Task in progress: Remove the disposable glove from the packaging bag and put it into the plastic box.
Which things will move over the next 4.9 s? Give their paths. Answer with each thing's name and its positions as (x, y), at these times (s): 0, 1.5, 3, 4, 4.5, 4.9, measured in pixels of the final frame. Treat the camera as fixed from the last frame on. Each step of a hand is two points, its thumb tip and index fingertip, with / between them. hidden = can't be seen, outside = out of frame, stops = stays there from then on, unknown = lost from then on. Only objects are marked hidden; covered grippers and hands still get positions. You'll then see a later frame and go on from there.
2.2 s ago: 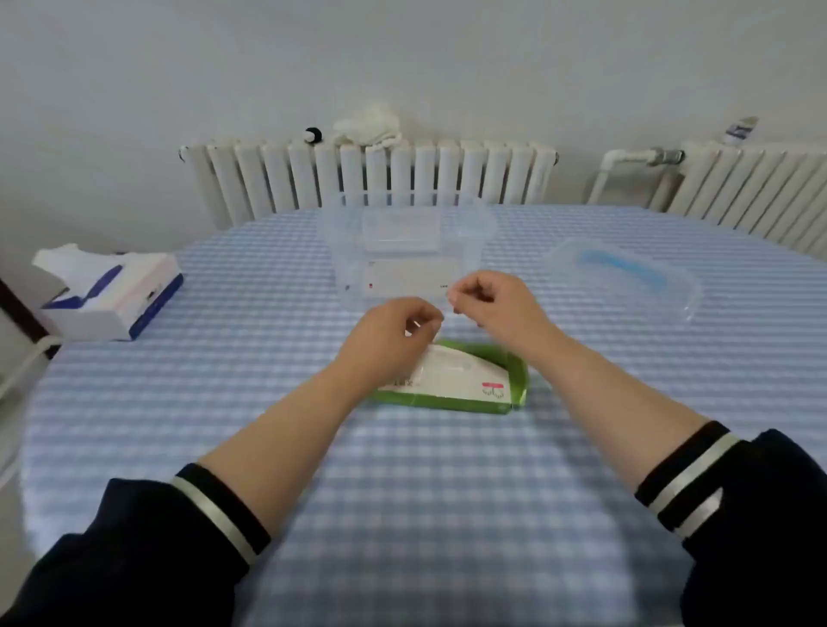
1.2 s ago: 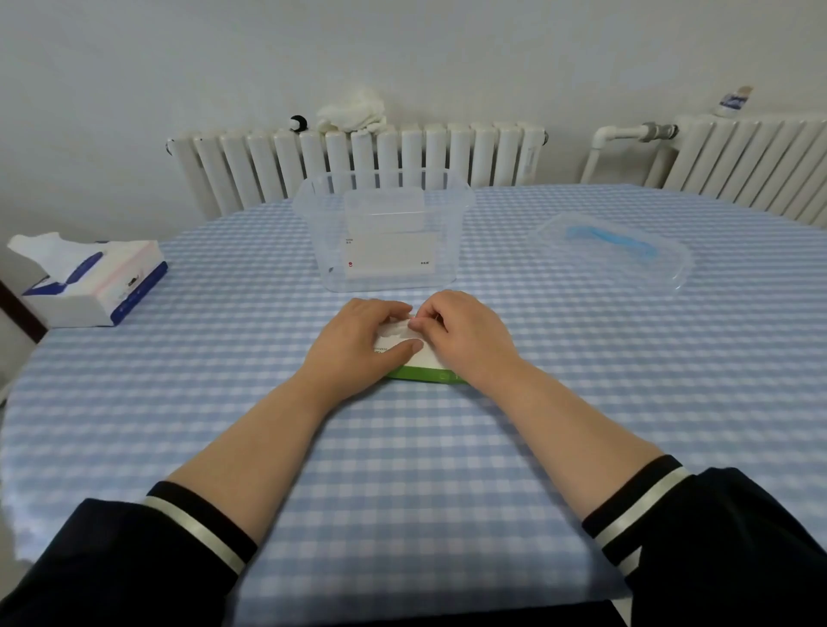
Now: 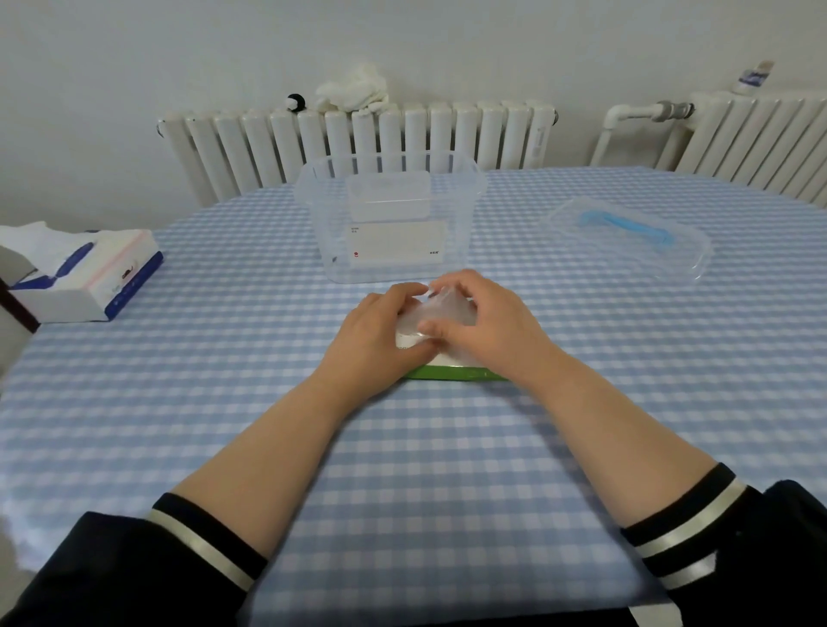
green and white glove package: (439, 359) (456, 346) stops
clear disposable glove: (437, 314) (444, 297) (472, 229) (462, 240) (418, 195) (413, 194)
left hand: (440, 340)/(425, 289) (446, 354)/(443, 299) (477, 240)/(424, 155) (452, 152)/(452, 131) (348, 128)/(365, 123) (355, 87)/(364, 96)
right hand: (419, 320)/(431, 292) (458, 253)/(461, 286) (479, 156)/(452, 189) (456, 137)/(457, 148) (449, 127)/(460, 111) (436, 129)/(433, 124)

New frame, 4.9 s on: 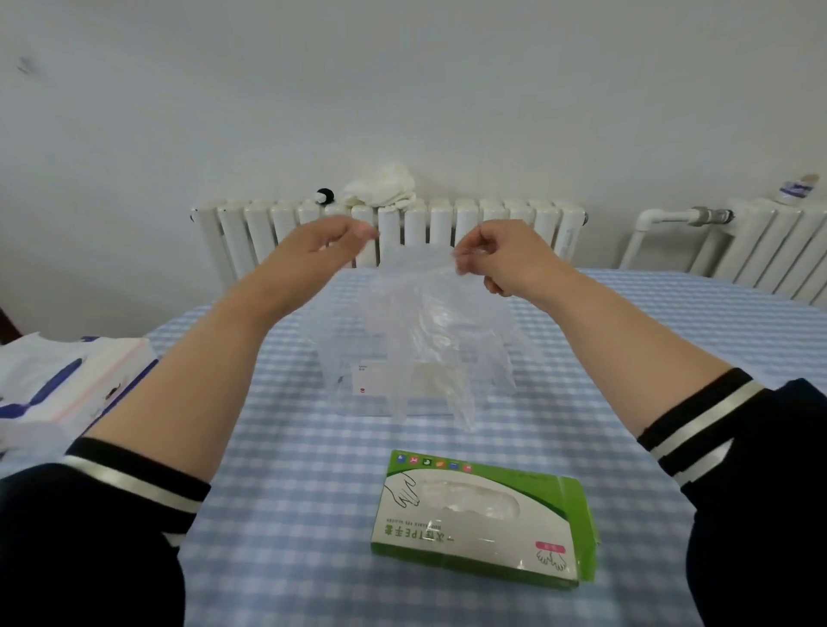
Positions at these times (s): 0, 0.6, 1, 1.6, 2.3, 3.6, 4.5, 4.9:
green and white glove package: (482, 518) (482, 518) (482, 518) (482, 518) (480, 521) (475, 504) (472, 495) (473, 492)
clear disposable glove: (433, 323) (400, 301) (401, 339) (410, 350) (410, 350) (410, 350) hidden hidden
clear disposable glove: hidden hidden hidden hidden hidden (449, 437) (502, 351) (458, 349)
left hand: (375, 232)/(385, 233) (367, 279)/(371, 262) (352, 325)/(363, 327) (401, 265)/(416, 255) (433, 550)/(465, 428) (433, 522)/(433, 456) (441, 524)/(452, 422) (426, 325)/(397, 294)
right hand: (462, 262)/(459, 259) (413, 306)/(416, 307) (431, 360)/(444, 356) (449, 370)/(450, 370) (448, 500)/(432, 490) (436, 470)/(428, 428) (526, 307)/(510, 321) (494, 341)/(482, 346)

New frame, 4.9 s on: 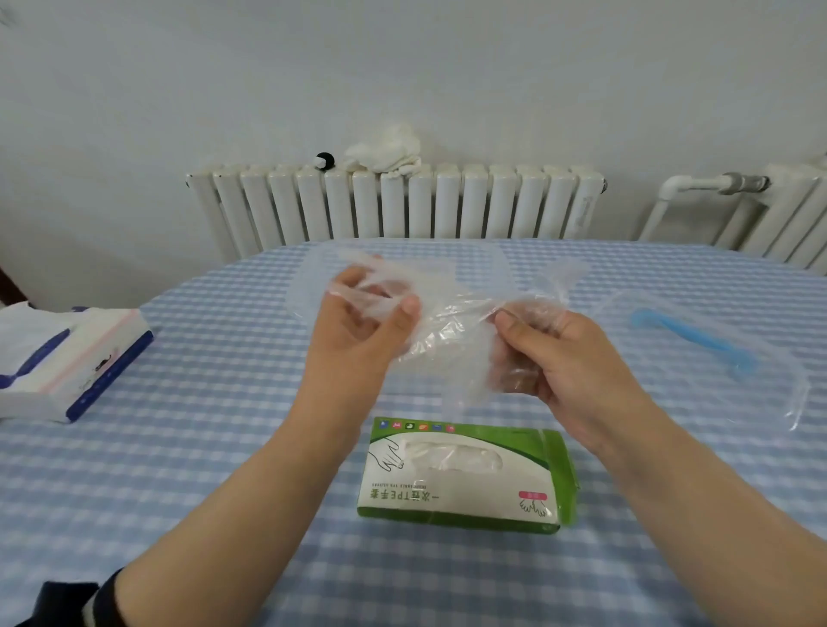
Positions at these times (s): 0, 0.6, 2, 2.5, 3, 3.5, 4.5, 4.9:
clear disposable glove: (455, 326) (463, 388) (412, 285) (405, 301) stops
left hand: (416, 299)/(388, 265) (498, 302)/(485, 309) (350, 257)/(371, 260) (363, 271)/(353, 274) (464, 373)/(448, 358) (455, 509)/(450, 434) (452, 503)/(458, 430) (450, 492)/(457, 420)
right hand: (493, 318)/(480, 323) (484, 365)/(493, 367) (527, 306)/(546, 254) (486, 365)/(482, 323) (442, 458)/(427, 436) (432, 458)/(429, 461) (430, 446)/(434, 450) (430, 419)/(427, 426)

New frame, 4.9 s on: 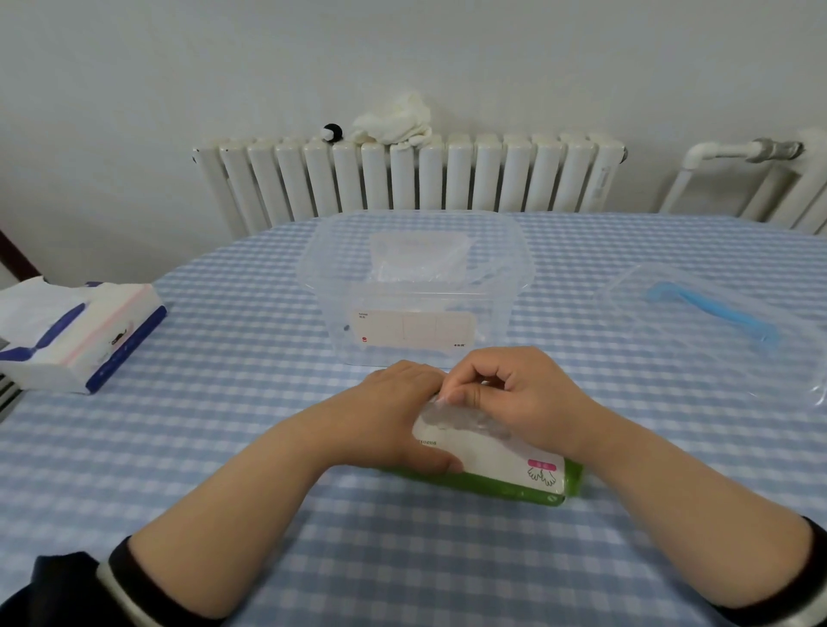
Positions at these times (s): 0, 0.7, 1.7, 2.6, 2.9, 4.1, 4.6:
green and white glove package: (483, 454) (466, 430) (466, 430) (466, 430) (466, 430) (463, 439) (467, 439)
clear disposable glove: (452, 411) (494, 329) (520, 186) (433, 249) (444, 265) (421, 269) (421, 269)
left hand: (464, 462)/(470, 393) (462, 389)/(462, 356) (465, 197)/(466, 193) (377, 248)/(369, 219) (450, 284)/(447, 287) (459, 475)/(458, 392) (455, 472)/(455, 390)
right hand: (444, 391)/(441, 397) (529, 268)/(510, 297) (596, 234)/(564, 222) (524, 286)/(516, 282) (510, 299)/(504, 299) (436, 407)/(440, 413) (448, 356)/(452, 370)

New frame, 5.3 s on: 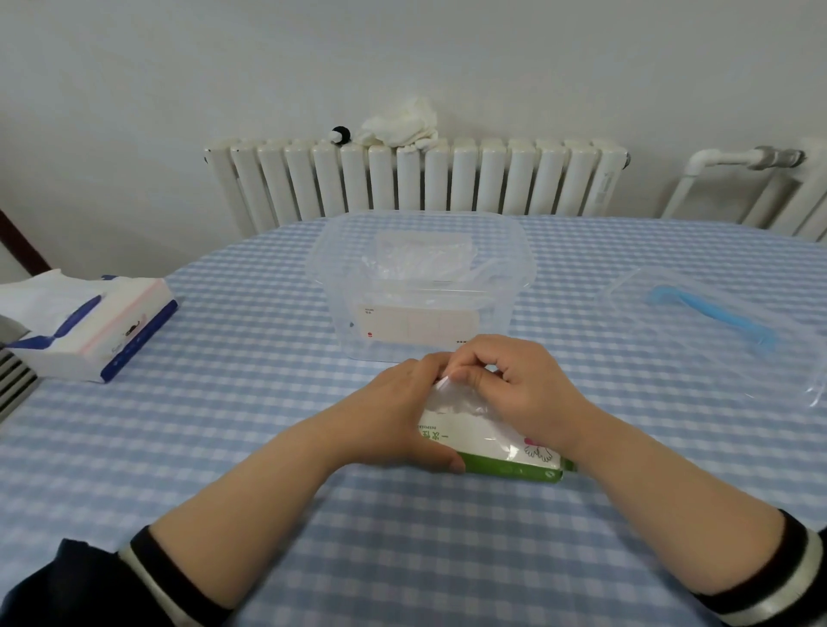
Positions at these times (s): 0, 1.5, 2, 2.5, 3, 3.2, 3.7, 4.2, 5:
clear disposable glove: (455, 397) (519, 253) (430, 256) (431, 265) (432, 271) (429, 271) stops
left hand: (465, 467)/(465, 361) (440, 185)/(446, 173) (372, 233)/(369, 213) (383, 273)/(384, 262) (387, 247)/(399, 249) (418, 244)/(398, 287) (424, 204)/(427, 213) (473, 448)/(456, 365) (466, 449)/(448, 355)
right hand: (452, 367)/(444, 378) (554, 252)/(551, 242) (620, 256)/(613, 241) (563, 263)/(554, 253) (461, 404)/(441, 400) (457, 411)/(438, 402) (448, 410)/(442, 410) (449, 389)/(452, 400) (438, 392)/(447, 401)

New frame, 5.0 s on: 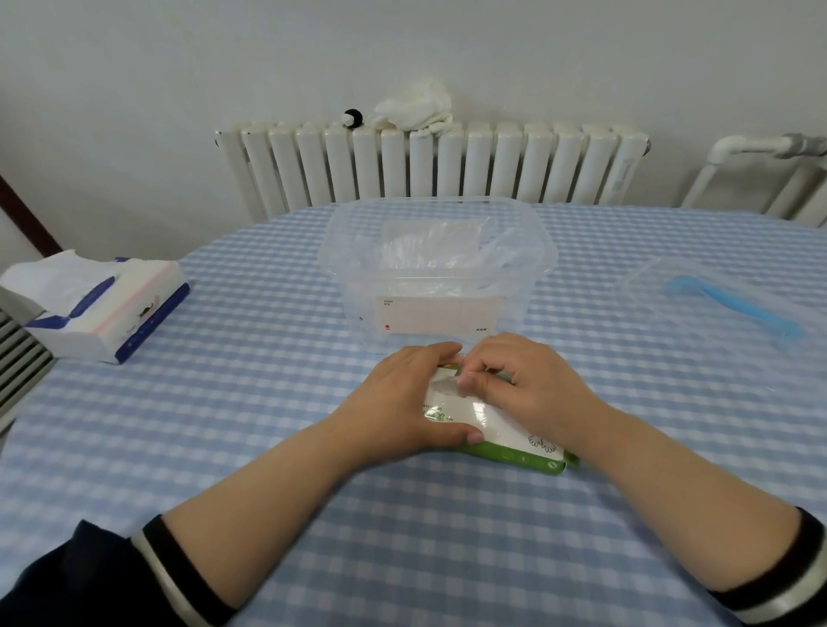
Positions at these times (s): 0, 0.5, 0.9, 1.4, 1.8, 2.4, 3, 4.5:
green and white glove package: (486, 421) (495, 423) (492, 423) (502, 420) (489, 413) (489, 413) (489, 413) (501, 431)
clear disposable glove: (459, 388) (483, 368) (492, 362) (500, 279) (520, 239) (447, 240) (440, 245) (440, 245)
left hand: (480, 437)/(462, 343) (483, 437)/(472, 344) (482, 438)/(470, 355) (492, 408)/(491, 352) (478, 261)/(478, 259) (389, 218)/(392, 193) (411, 230)/(407, 229) (491, 435)/(479, 365)
right hand: (453, 379)/(461, 388) (486, 332)/(482, 345) (513, 308)/(500, 326) (563, 264)/(528, 265) (558, 257)/(546, 233) (545, 278)/(526, 278) (472, 381)/(464, 377) (475, 348)/(477, 361)

